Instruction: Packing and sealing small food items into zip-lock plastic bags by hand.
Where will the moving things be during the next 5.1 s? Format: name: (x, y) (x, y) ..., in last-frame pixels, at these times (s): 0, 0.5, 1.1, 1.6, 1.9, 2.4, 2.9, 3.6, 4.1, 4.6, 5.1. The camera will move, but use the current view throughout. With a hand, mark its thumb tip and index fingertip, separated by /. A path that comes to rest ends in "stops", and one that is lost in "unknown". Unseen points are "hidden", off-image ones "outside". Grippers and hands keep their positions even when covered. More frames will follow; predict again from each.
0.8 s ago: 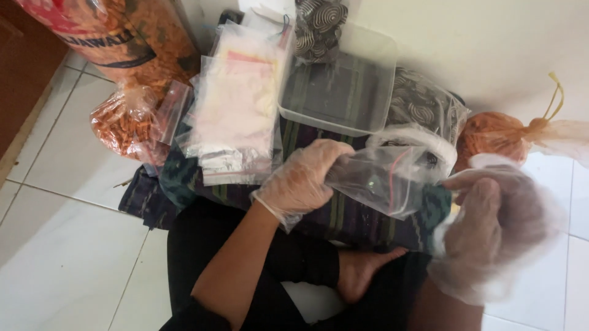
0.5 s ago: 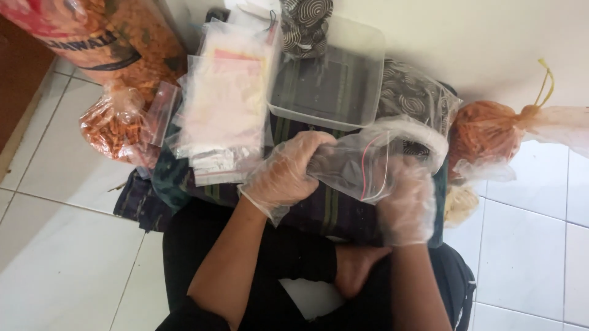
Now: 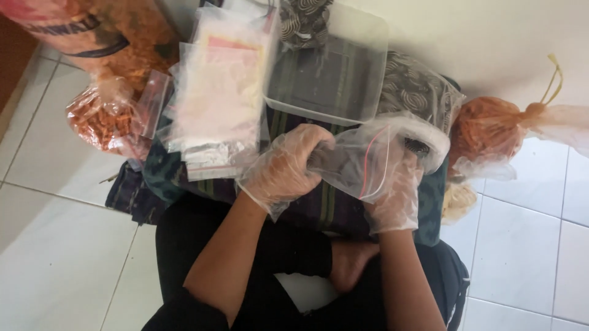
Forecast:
left hand: (316, 171)/(336, 138) (317, 169)/(339, 139) (323, 161)/(340, 143) (325, 167)/(339, 144) (328, 162)/(341, 143) (326, 157)/(341, 142) (324, 164)/(342, 142) (322, 166)/(341, 143) (323, 162)/(343, 141) (322, 168)/(342, 139) (327, 157)/(341, 132)
right hand: (364, 155)/(374, 148) (367, 147)/(379, 138) (366, 150)/(382, 137) (366, 152)/(385, 137) (363, 151)/(384, 134) (363, 151)/(387, 130) (362, 152)/(389, 130) (394, 153)/(399, 143) (400, 158)/(395, 152) (403, 163)/(394, 156) (392, 154)/(386, 156)

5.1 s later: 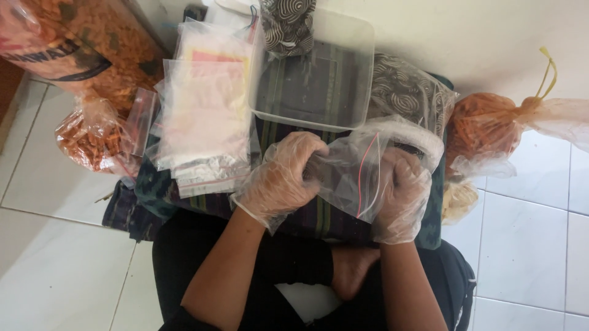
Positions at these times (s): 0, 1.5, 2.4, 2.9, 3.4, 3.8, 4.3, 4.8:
small clear zip-lock bag with red seal line: (346, 177) (346, 172) (335, 150) (336, 154) (329, 147) (331, 147) stops
left hand: (317, 167)/(329, 141) (310, 181)/(321, 156) (332, 175)/(327, 142) (337, 177)/(329, 152) (325, 178)/(319, 155) (326, 175)/(322, 153) (321, 178)/(317, 156) (322, 177)/(320, 167)
right hand: (385, 158)/(379, 161) (447, 208)/(451, 198) (378, 174)/(377, 164) (365, 163)/(367, 140) (356, 163)/(368, 133) (357, 162)/(361, 143) (381, 159)/(380, 146) (409, 170)/(399, 157)

